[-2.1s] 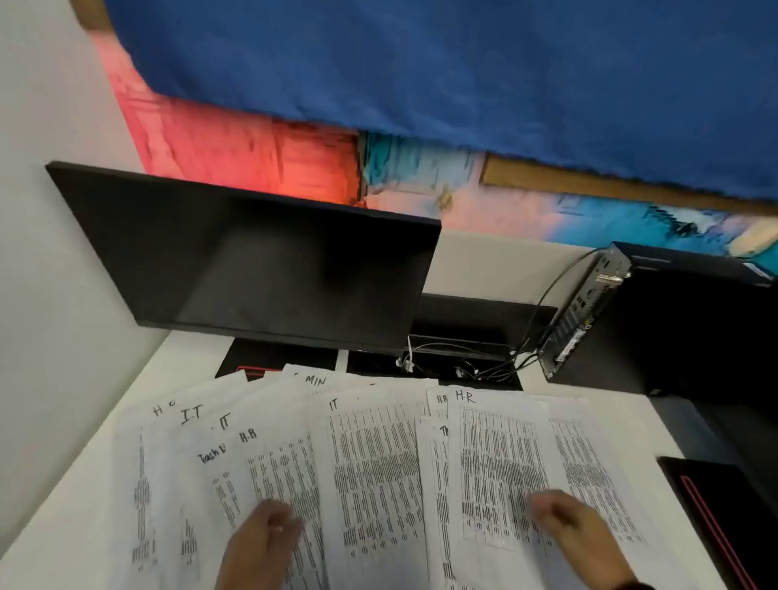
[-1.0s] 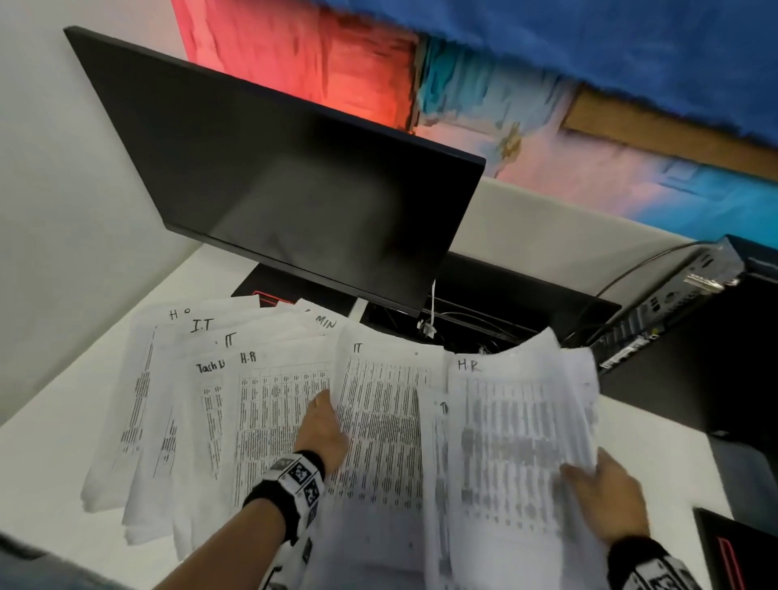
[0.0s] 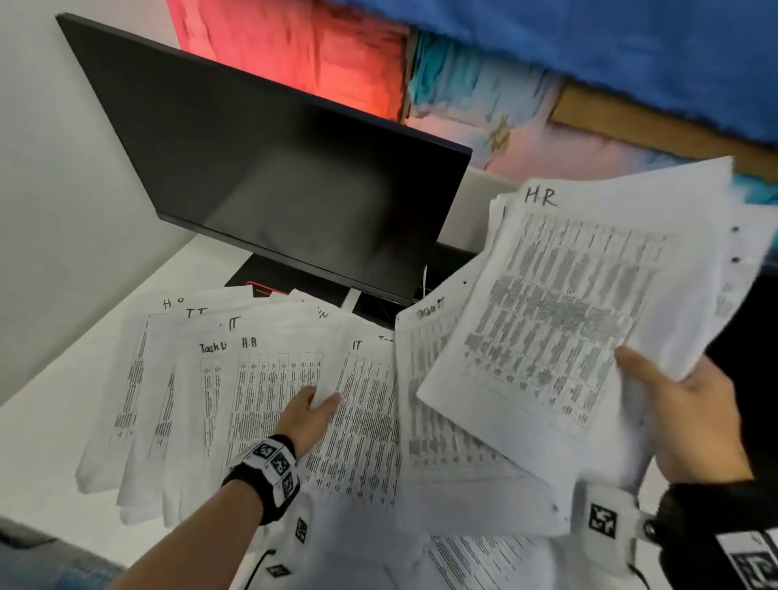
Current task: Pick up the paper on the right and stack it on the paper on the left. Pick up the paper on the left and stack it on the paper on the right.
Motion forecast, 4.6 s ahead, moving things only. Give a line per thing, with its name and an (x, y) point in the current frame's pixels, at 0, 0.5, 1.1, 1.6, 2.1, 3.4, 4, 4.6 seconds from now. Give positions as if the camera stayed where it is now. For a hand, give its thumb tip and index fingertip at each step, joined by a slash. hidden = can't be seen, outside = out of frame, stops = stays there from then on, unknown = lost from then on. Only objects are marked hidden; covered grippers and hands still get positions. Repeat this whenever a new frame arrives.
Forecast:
bunch of printed sheets marked HR: (565, 326) (378, 454) (375, 453) (359, 409) hidden hidden hidden hidden
bunch of printed sheets marked Admin: (477, 560) (486, 517) (527, 466) (459, 439) (386, 452) (324, 426) hidden hidden
stack of printed sheets marked HR and IT: (231, 408) (231, 408) (231, 408) (231, 408) (231, 408) (146, 357) (255, 335) (349, 458)
left hand: (341, 392)/(335, 397) (355, 420)/(337, 409) (336, 443)/(319, 417) (343, 408)/(325, 395) (315, 416)/(305, 403) (114, 335)/(103, 318) (186, 319)/(180, 265) (297, 436)/(291, 419)
right hand: (625, 347)/(635, 326) (462, 448)/(474, 466) (557, 435)/(564, 438) (505, 432)/(495, 436) (422, 445)/(430, 434) (379, 438)/(394, 434) (385, 438)/(379, 440) (387, 442)/(406, 428)

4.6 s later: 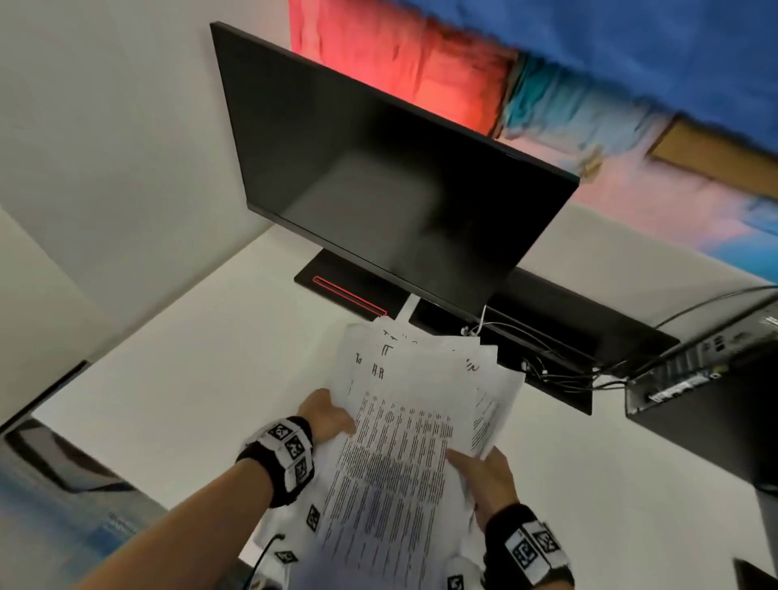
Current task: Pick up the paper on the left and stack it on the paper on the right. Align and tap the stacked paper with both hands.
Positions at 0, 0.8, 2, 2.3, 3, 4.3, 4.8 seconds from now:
stack of printed sheets marked HR and IT: (399, 462) (471, 330) (447, 325) (436, 302) (415, 348) (429, 330) (435, 339)
left hand: (354, 432)/(347, 414) (417, 286)/(378, 234) (347, 292)/(345, 264) (359, 277)/(355, 253) (331, 264)/(332, 275) (353, 255)/(352, 271) (381, 304)/(371, 285)
right hand: (440, 453)/(455, 442) (522, 368)/(533, 331) (537, 368)/(534, 350) (517, 343)/(516, 326) (523, 363)/(545, 319) (536, 342)/(544, 331) (502, 375)/(516, 363)

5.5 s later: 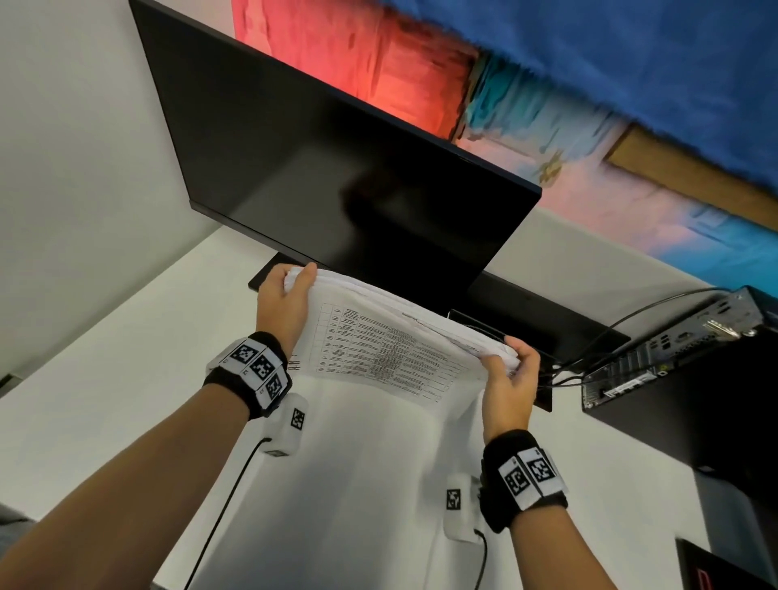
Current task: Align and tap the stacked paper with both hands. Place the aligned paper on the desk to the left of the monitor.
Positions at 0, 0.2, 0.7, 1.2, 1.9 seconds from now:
stack of printed sheets marked HR and IT: (391, 344) (394, 341) (401, 353) (384, 329) (258, 362)
left hand: (310, 262)/(309, 275) (334, 292)/(312, 279) (333, 315)/(329, 307) (372, 270)/(339, 273) (185, 337)/(190, 354)
right hand: (489, 351)/(506, 335) (468, 363)/(501, 338) (459, 386)/(476, 372) (425, 346)/(458, 279) (316, 343)/(320, 324)

